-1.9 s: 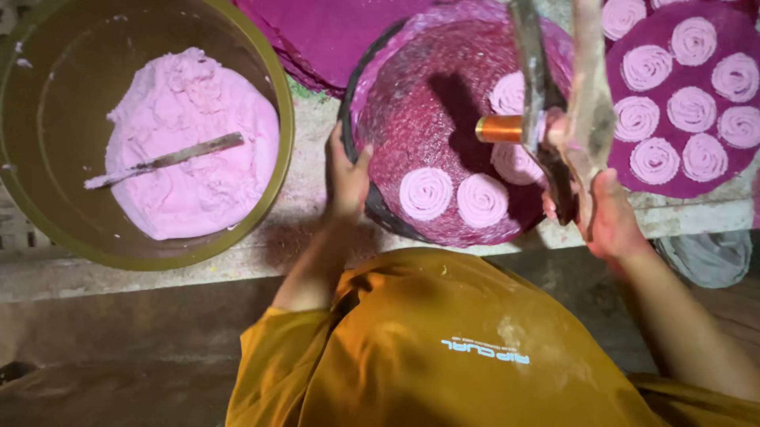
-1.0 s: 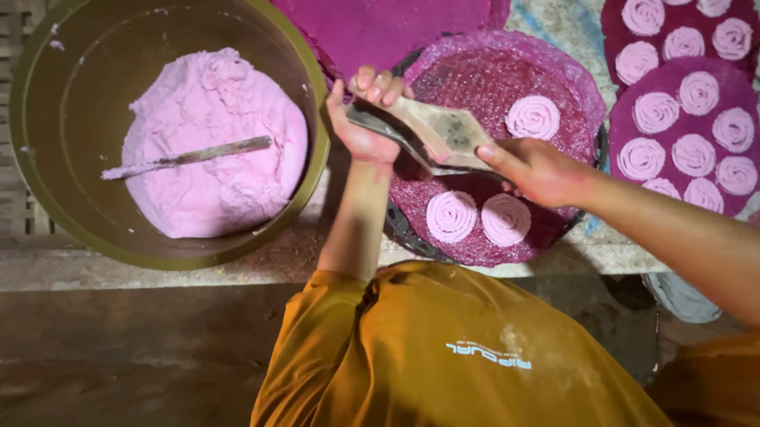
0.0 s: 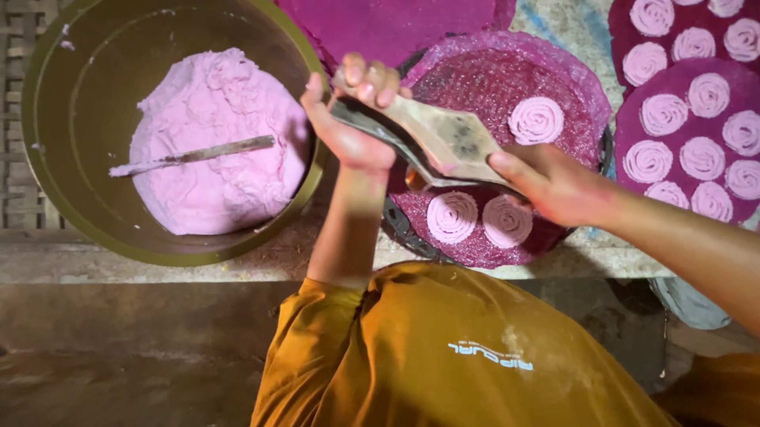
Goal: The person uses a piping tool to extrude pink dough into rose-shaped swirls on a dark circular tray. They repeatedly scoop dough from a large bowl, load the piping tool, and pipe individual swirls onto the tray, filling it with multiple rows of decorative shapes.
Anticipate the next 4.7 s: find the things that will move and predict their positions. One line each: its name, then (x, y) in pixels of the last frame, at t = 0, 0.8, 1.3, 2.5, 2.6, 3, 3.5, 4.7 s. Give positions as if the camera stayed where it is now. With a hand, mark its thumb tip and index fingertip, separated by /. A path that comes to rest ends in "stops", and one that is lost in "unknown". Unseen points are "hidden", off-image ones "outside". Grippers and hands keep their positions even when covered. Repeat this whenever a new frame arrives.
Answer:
wooden dough press with copper nozzle: (451, 145) (454, 150) (448, 107) (455, 77) (454, 96) (481, 158) (498, 155) (497, 144)
left hand: (315, 79)/(350, 90) (319, 78)/(353, 91) (320, 29)/(353, 45) unknown
right hand: (496, 157)/(490, 171) (500, 160)/(512, 196) (492, 116)/(495, 133) (512, 97)/(513, 143) (515, 121)/(514, 167) (532, 175)/(517, 200) (540, 172)/(540, 214) (530, 164)/(519, 181)

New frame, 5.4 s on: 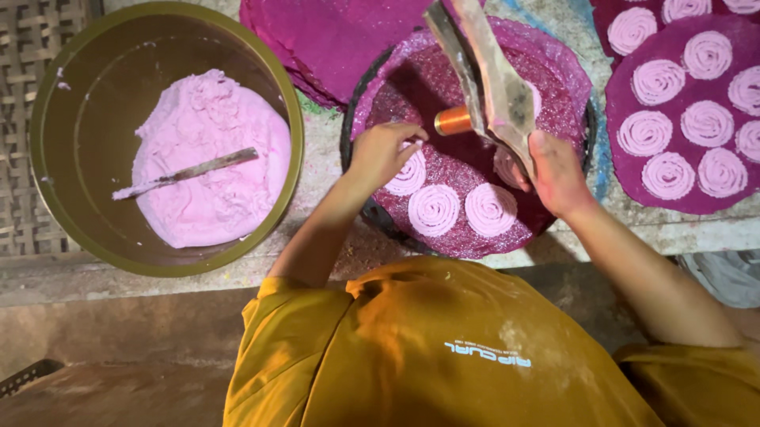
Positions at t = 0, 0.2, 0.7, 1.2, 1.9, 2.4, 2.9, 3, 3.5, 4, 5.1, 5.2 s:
wooden dough press with copper nozzle: (501, 107) (506, 111) (517, 118) (520, 118) (515, 119) (444, 342) (267, 342) (207, 360) outside outside (86, 264) (86, 241)
flat wooden spatula stick: (189, 173) (189, 173) (189, 173) (189, 173) (189, 173) (189, 173) (189, 173) (189, 173) (151, 197) (124, 187) (82, 287) (63, 282)
left hand: (418, 145)/(422, 136) (412, 142)/(424, 138) (411, 139)/(410, 136) (382, 132)/(393, 129) (401, 142)/(417, 96) (404, 363)/(431, 304) (206, 347)/(224, 312) outside/(160, 352) (45, 251)/(23, 250) (44, 246)/outside (110, 275)/(88, 235) (103, 260)/(97, 235)
right hand: (538, 133)/(505, 149) (546, 142)/(503, 149) (555, 152)/(514, 169) (557, 155)/(515, 159) (547, 163)/(507, 154) (517, 385)/(476, 287) (402, 400)/(403, 352) (357, 266)/(338, 269) (182, 203)/(180, 180) (137, 195)/(146, 185) (97, 286)/(83, 278) (107, 282)/(72, 269)

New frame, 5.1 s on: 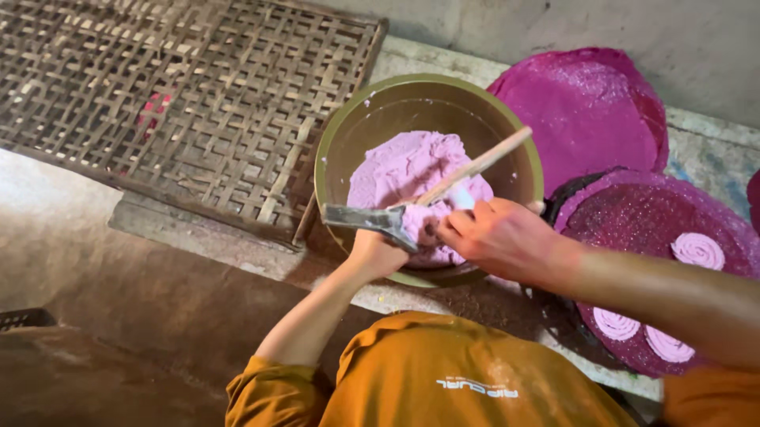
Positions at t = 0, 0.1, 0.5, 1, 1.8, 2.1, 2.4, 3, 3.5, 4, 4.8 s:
wooden dough press with copper nozzle: (413, 213) (397, 200) (410, 200) (369, 154) (386, 135) (618, 273) outside outside (698, 242) (689, 233) (727, 244)
flat wooden spatula stick: (437, 225) (448, 215) (433, 212) (432, 211) (413, 202) (406, 199) stops
left hand: (430, 229)/(428, 195) (403, 218)/(402, 199) (425, 207)/(414, 170) (388, 170)/(365, 140) (395, 189)/(398, 177) (574, 314)/(580, 287) (731, 348)/(720, 320) outside (612, 164)/(624, 172) (596, 153)/(613, 161) (618, 156)/(640, 165)
right hand: (466, 229)/(456, 219) (509, 228)/(481, 208) (462, 224)/(449, 205) (445, 233)/(429, 200) (463, 210)/(470, 159) outside outside outside (743, 268)/(719, 308) (730, 257)/(727, 304) outside/(757, 315)

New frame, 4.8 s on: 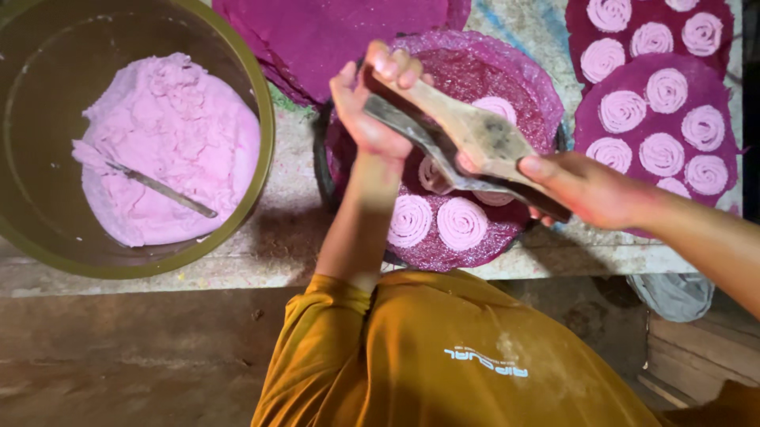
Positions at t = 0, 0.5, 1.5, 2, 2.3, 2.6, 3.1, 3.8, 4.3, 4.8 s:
wooden dough press with copper nozzle: (482, 149) (460, 116) (487, 88) (480, 90) (480, 86) (487, 78) (537, 105) (618, 160) (618, 166) (634, 154)
left hand: (349, 64)/(375, 72) (320, 24)/(349, 34) outside (414, 119)/(420, 87) (421, 120)/(418, 83) (420, 128)/(411, 95) (427, 173)/(431, 147) (403, 187)/(413, 164) (401, 187)/(410, 165) (335, 98)/(323, 75)
right hand: (529, 159)/(528, 207) (503, 133)/(515, 175) (524, 111)/(541, 144) (517, 118)/(503, 128) (515, 113)/(500, 133) (522, 107)/(510, 135) (591, 144)/(535, 157) (655, 215)/(598, 183) (654, 222)/(605, 179) (672, 212)/(605, 170)

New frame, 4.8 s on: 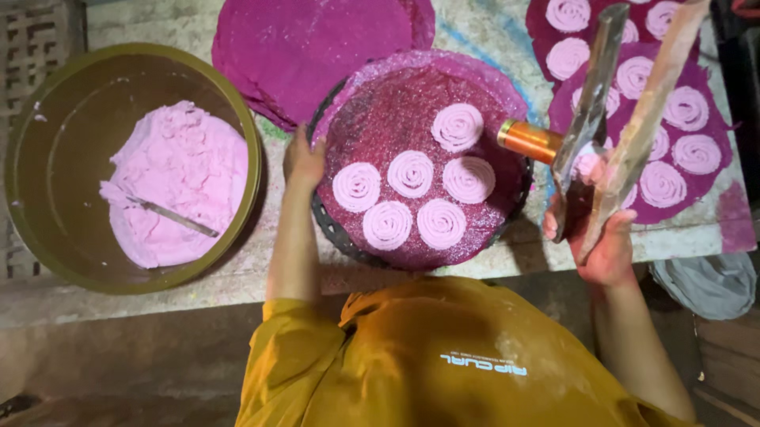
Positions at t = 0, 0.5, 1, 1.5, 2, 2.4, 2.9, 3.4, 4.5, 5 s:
wooden dough press with copper nozzle: (594, 160) (574, 146) (447, 180) (503, 143) (558, 144) (440, 183) (422, 179) (422, 185) (400, 163) (446, 170)
dark round tray lined with purple mesh: (422, 160) (445, 170) (443, 154) (452, 153) stops
left hand: (321, 138)/(308, 119) (361, 237)/(320, 227) (301, 149)/(364, 108) (387, 178)/(362, 160) (368, 192)/(364, 168) (309, 167)/(343, 117) (304, 143)/(332, 155) (291, 154)/(320, 164) (265, 125)/(297, 136) (319, 131)/(344, 145)
right hand: (637, 216)/(573, 178) (614, 198)/(558, 151) (504, 181)/(495, 221) (556, 173)/(513, 197) (622, 176)/(554, 180) (509, 182)/(500, 218) (455, 181)/(469, 191) (463, 183)/(484, 203) (438, 165)/(451, 176) (490, 168)/(516, 193)

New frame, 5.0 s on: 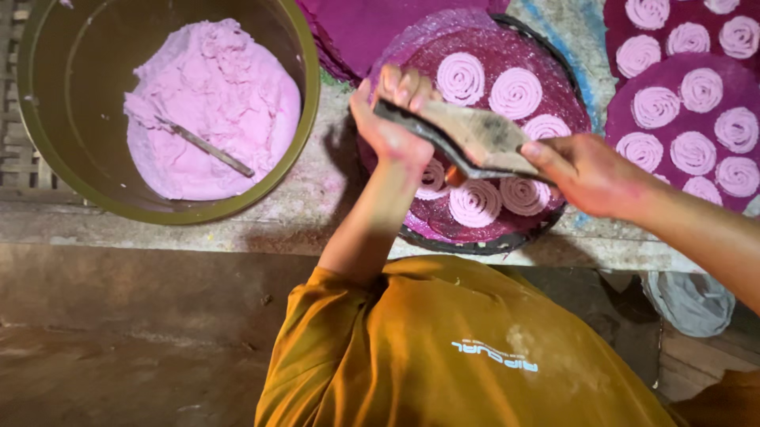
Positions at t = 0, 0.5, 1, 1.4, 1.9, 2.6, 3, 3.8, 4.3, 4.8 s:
wooden dough press with copper nozzle: (484, 142) (429, 117) (485, 154) (515, 159) (552, 166) (537, 145) (566, 137) (595, 175) (604, 177) (610, 178)
left hand: (362, 76)/(388, 95) (299, 51)/(327, 68) (371, 91)/(393, 108) (400, 66)/(419, 89) (441, 47)/(468, 72) (461, 184)/(472, 157) (449, 157)/(454, 137) (443, 161)/(443, 144) (434, 165)/(427, 146) (418, 141)/(417, 121)
right hand: (528, 148)/(538, 180) (469, 125)/(471, 140) (531, 158)/(535, 184) (559, 173)/(553, 202) (595, 187)/(591, 227) (585, 166)/(575, 207) (611, 167)/(571, 192) (630, 216)/(567, 223) (632, 218)/(571, 224) (642, 221)/(580, 224)

